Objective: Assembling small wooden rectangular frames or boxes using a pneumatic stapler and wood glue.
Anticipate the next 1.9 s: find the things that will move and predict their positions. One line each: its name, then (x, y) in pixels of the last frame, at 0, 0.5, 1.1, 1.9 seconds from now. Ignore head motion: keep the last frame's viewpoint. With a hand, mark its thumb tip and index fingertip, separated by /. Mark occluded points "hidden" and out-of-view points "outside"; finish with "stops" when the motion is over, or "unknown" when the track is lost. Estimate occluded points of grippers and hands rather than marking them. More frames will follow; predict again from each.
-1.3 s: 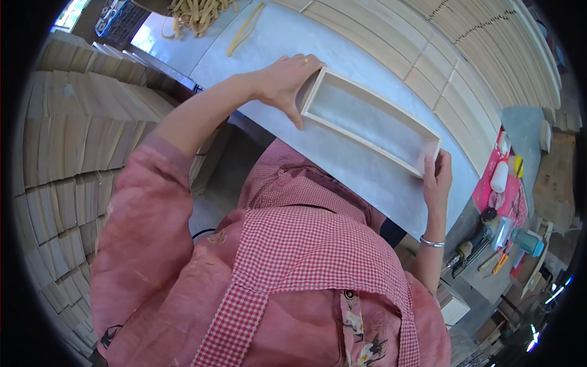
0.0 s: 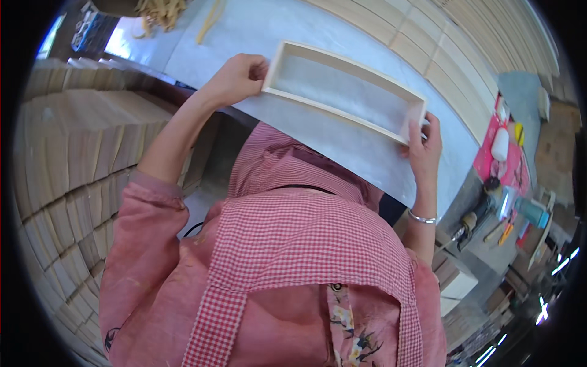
rectangular wooden frame: (346, 92) (349, 91) (348, 94) (367, 103)
left hand: (264, 85)/(265, 84) (264, 84)/(270, 66) (265, 90)/(269, 72) (296, 43)/(296, 63)
right hand: (414, 122)/(421, 114) (413, 140)/(416, 122) (407, 141)/(408, 123) (449, 114)/(428, 132)

